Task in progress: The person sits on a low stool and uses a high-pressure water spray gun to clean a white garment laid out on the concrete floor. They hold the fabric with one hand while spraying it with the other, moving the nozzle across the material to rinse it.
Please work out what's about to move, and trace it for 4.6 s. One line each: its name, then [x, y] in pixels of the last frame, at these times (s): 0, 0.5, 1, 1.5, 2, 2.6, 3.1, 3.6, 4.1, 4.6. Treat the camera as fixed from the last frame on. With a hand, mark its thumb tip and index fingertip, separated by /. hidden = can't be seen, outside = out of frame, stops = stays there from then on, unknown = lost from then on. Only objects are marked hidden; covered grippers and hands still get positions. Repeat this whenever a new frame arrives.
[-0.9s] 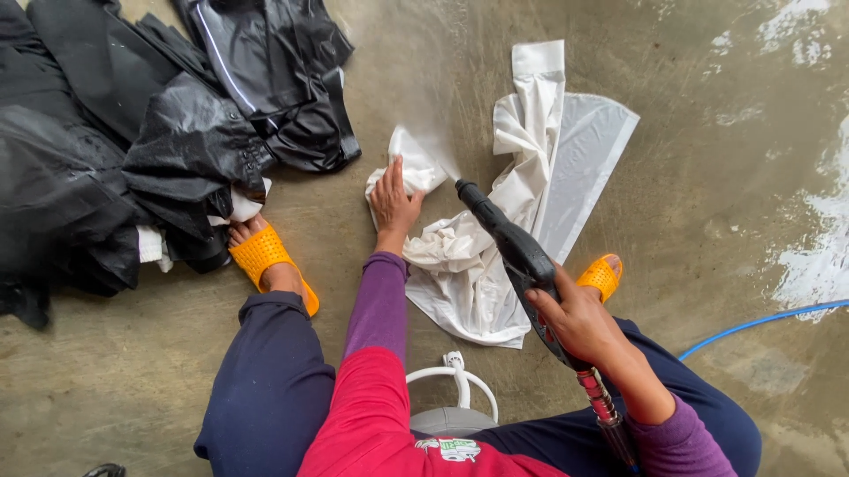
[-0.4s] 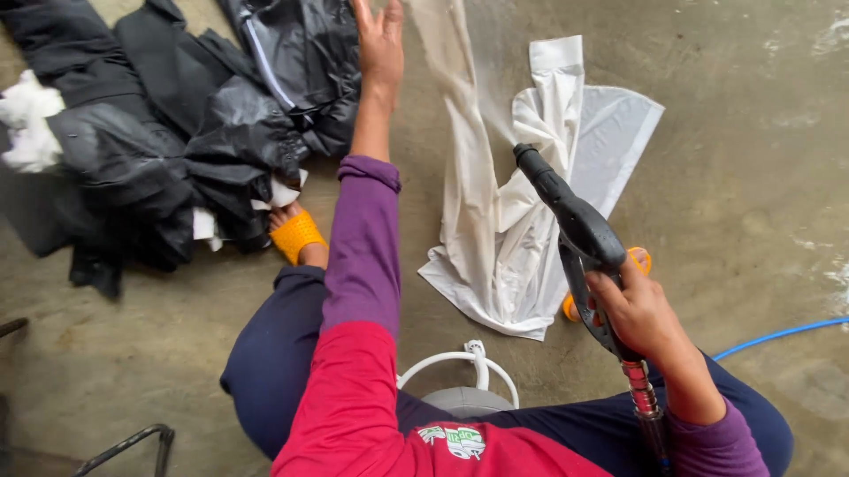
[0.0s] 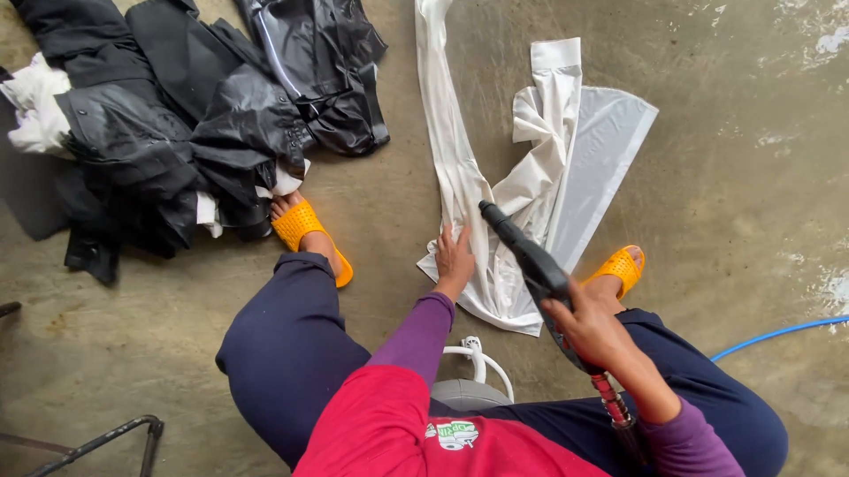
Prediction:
black high-pressure spray gun: [543, 272] [553, 282] [508, 284] [546, 286] [551, 301] [541, 275] [544, 270] [548, 284] [519, 228] [548, 217]
left hand: [472, 253]/[467, 228] [436, 254]/[442, 247] [444, 251]/[447, 252] [472, 247]/[478, 235] [477, 260]/[482, 252] [476, 263]/[481, 253] [489, 268]/[482, 261] [473, 244]/[475, 245] [451, 235]/[439, 222] [422, 210]/[417, 203]
right hand: [549, 298]/[556, 277] [558, 321]/[565, 316] [513, 314]/[526, 292] [545, 321]/[561, 318] [553, 336]/[571, 323] [542, 307]/[557, 315] [543, 303]/[560, 314] [546, 314]/[563, 324] [519, 259]/[538, 263] [553, 256]/[565, 268]

